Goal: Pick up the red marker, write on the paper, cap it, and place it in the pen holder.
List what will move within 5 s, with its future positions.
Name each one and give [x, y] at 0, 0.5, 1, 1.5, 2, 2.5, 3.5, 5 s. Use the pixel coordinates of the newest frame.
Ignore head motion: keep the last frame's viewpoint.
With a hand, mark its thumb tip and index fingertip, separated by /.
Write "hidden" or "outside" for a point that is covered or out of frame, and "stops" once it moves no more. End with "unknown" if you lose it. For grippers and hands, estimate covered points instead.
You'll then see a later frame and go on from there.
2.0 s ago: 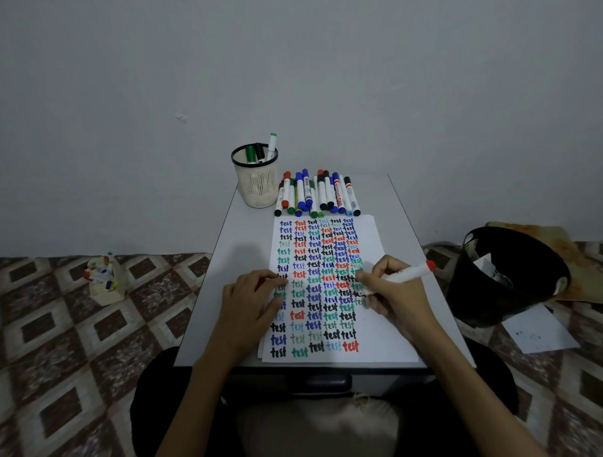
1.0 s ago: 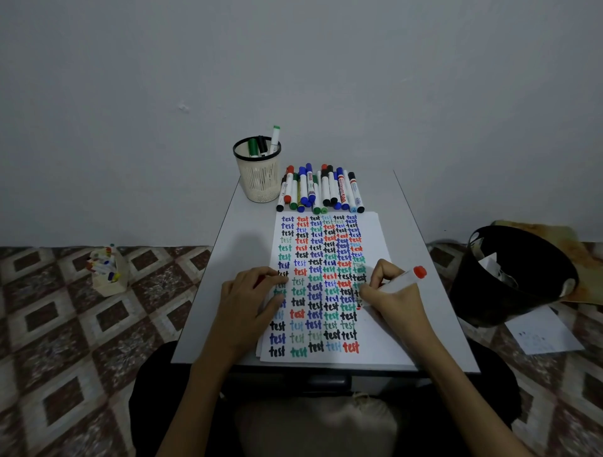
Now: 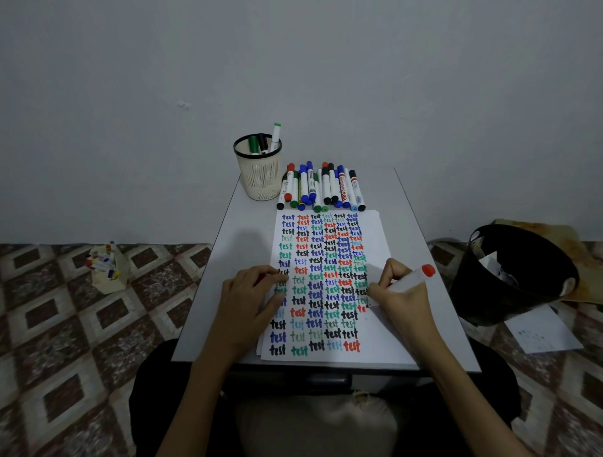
red-capped white marker: [406, 283] [407, 282] [415, 281] [384, 271] [354, 283] [329, 291] [302, 211] [269, 147]
left hand: [281, 291]/[285, 276] [282, 291]/[284, 277] [283, 292]/[285, 276] [261, 281]/[267, 264] [302, 294]/[304, 272] [301, 290]/[305, 277] [267, 277]/[256, 252] [262, 274]/[259, 251]
right hand: [369, 288]/[386, 295] [376, 288]/[390, 293] [373, 284]/[392, 289] [374, 269]/[373, 262] [354, 282]/[360, 279] [330, 298]/[324, 288] [298, 221]/[299, 210] [364, 189]/[369, 199]

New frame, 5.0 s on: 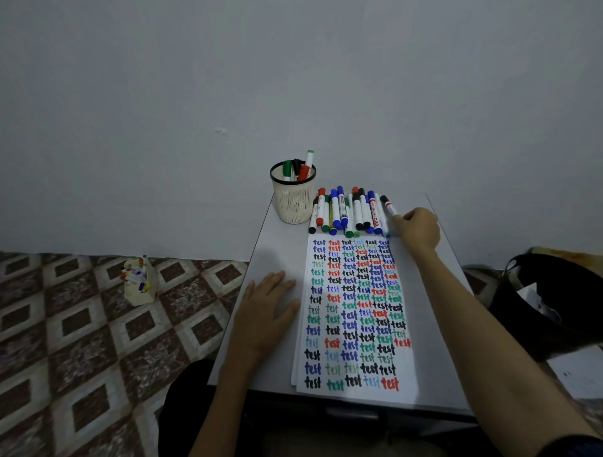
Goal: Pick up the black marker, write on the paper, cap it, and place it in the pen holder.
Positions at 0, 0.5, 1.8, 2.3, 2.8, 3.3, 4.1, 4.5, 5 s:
black-capped white marker: [392, 211] [389, 281] [460, 313] [457, 326] [453, 327] [449, 330] [455, 329] [463, 329] [459, 326]
left hand: [297, 300]/[293, 275] [303, 297]/[298, 272] [330, 309]/[336, 301] [307, 320]/[311, 309] stops
right hand: [396, 216]/[402, 226] [402, 279]/[397, 276] [418, 293]/[427, 299] [401, 319]/[423, 327] [404, 328]/[423, 337] [401, 331]/[421, 339] [411, 331]/[430, 340] stops

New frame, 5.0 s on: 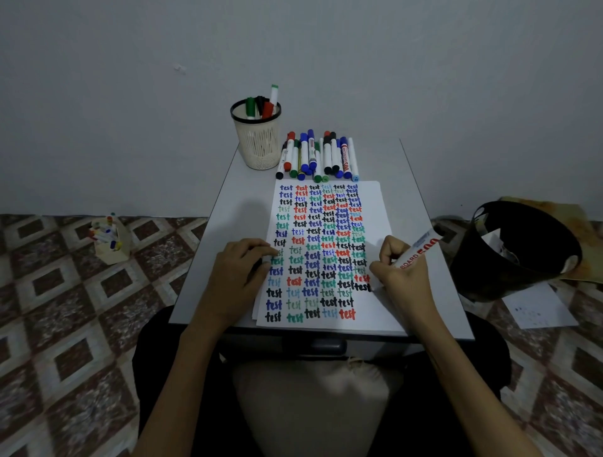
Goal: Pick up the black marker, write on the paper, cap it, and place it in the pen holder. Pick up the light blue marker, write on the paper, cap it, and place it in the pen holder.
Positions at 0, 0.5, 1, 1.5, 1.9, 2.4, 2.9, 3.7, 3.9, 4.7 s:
black-capped white marker: [412, 255] [396, 250] [357, 259] [355, 256] [312, 252] [281, 141] [266, 99] [270, 107] stops
white marker with light blue ends: [353, 158] [353, 158] [353, 158] [353, 158] [353, 158] [353, 158] [353, 158] [356, 152] [364, 150] [342, 220]
left hand: [270, 261]/[274, 251] [258, 257]/[261, 247] [300, 261]/[303, 244] [300, 254]/[304, 238] [274, 245]/[279, 231] [266, 248]/[253, 222] [266, 242]/[251, 215] [265, 246]/[251, 216] [267, 245]/[252, 217] [316, 250]/[326, 253]
right hand: [370, 266]/[388, 273] [372, 243]/[365, 237] [345, 256]/[352, 254] [340, 252]/[351, 252] [310, 232]/[308, 248] [282, 136]/[286, 133] [265, 103]/[274, 101] [358, 160]/[365, 168] [372, 151]/[375, 154] [307, 240]/[314, 238]

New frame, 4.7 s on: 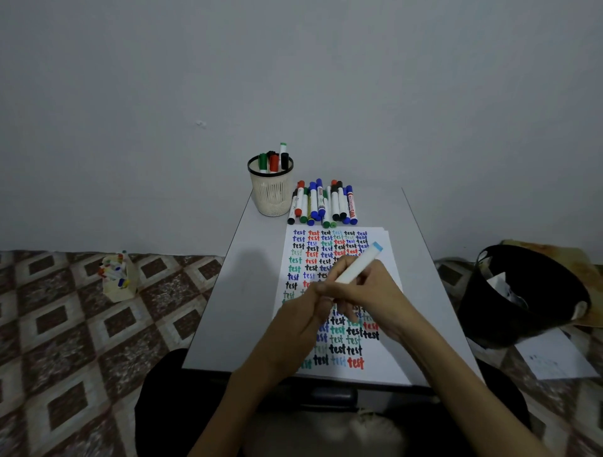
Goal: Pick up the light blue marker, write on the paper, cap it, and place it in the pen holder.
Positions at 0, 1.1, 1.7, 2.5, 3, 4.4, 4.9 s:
white marker with light blue ends: [353, 269] [425, 313] [419, 309] [421, 309] [427, 311] [407, 304] [378, 310]
left hand: [329, 297]/[338, 299] [290, 315]/[294, 300] [290, 315]/[293, 299] [290, 315]/[293, 300] [289, 316]/[292, 300] [271, 313]/[266, 303] [314, 312]/[312, 294]
right hand: [321, 288]/[327, 285] [369, 308]/[385, 312] [370, 316]/[391, 322] [373, 316]/[392, 323] [377, 317]/[394, 324] [384, 297]/[377, 291] [369, 305]/[377, 305]

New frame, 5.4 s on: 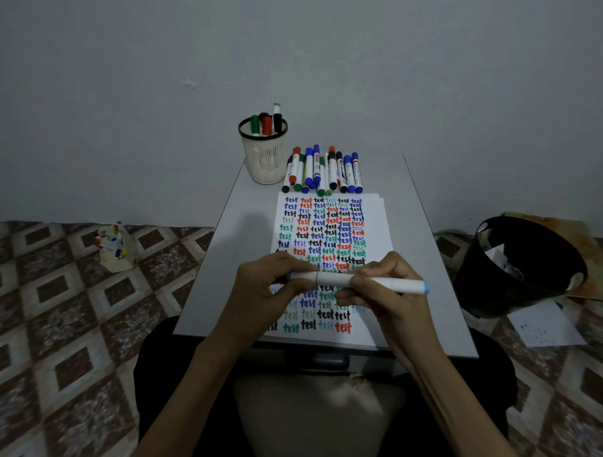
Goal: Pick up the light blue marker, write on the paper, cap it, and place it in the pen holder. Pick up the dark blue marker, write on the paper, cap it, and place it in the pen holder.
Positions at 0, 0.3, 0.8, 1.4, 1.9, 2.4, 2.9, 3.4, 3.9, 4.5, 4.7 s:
white marker with light blue ends: [360, 282] [361, 284] [325, 249] [280, 87] [270, 120] stops
dark blue-capped white marker: [357, 172] [357, 172] [357, 172] [357, 172] [363, 166] [370, 159] [340, 233] [360, 243] [366, 252] [392, 255] [410, 268]
left hand: [317, 280]/[316, 263] [318, 282]/[322, 268] [295, 247]/[297, 232] [278, 250]/[272, 229] [278, 251]/[273, 230] [277, 251]/[271, 230] [324, 255]/[327, 254] [343, 267]/[352, 270] [346, 274]/[353, 284] [355, 290]/[351, 275] [344, 330]/[337, 283]
right hand: [353, 280]/[362, 278] [353, 280]/[361, 280] [316, 251]/[316, 242] [276, 88]/[282, 89] [337, 123]/[339, 115] [371, 163]/[376, 161] [338, 227]/[335, 226] [340, 248]/[343, 239] [346, 257]/[348, 244] [366, 246]/[385, 252] [386, 256]/[388, 259]

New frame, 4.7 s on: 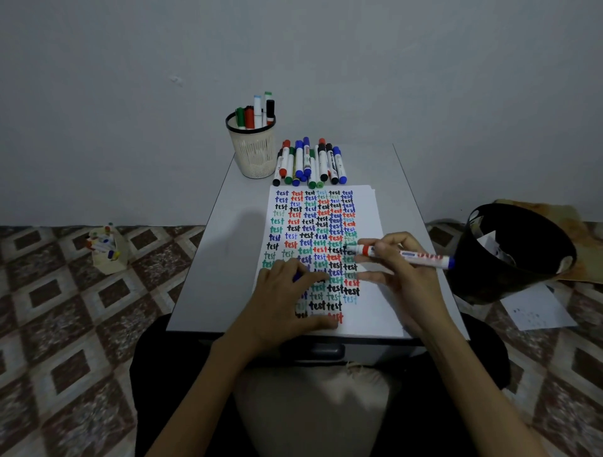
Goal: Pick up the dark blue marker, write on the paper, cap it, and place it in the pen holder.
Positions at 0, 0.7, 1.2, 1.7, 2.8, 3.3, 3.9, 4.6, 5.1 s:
dark blue-capped white marker: [400, 255] [399, 270] [395, 273] [403, 270] [407, 272] [417, 270] [366, 271] [368, 270] [362, 270]
left hand: [337, 319]/[329, 274] [307, 296]/[299, 248] [300, 291]/[292, 252] [300, 290]/[293, 254] [299, 291]/[295, 258] [300, 293]/[294, 258] [289, 276]/[288, 253] [294, 264]/[300, 247] [298, 270]/[294, 260]
right hand: [376, 245]/[379, 247] [354, 275]/[377, 282] [352, 280]/[372, 285] [358, 281]/[377, 287] [365, 278]/[380, 285] [367, 270]/[390, 279] [355, 270]/[360, 268] stops

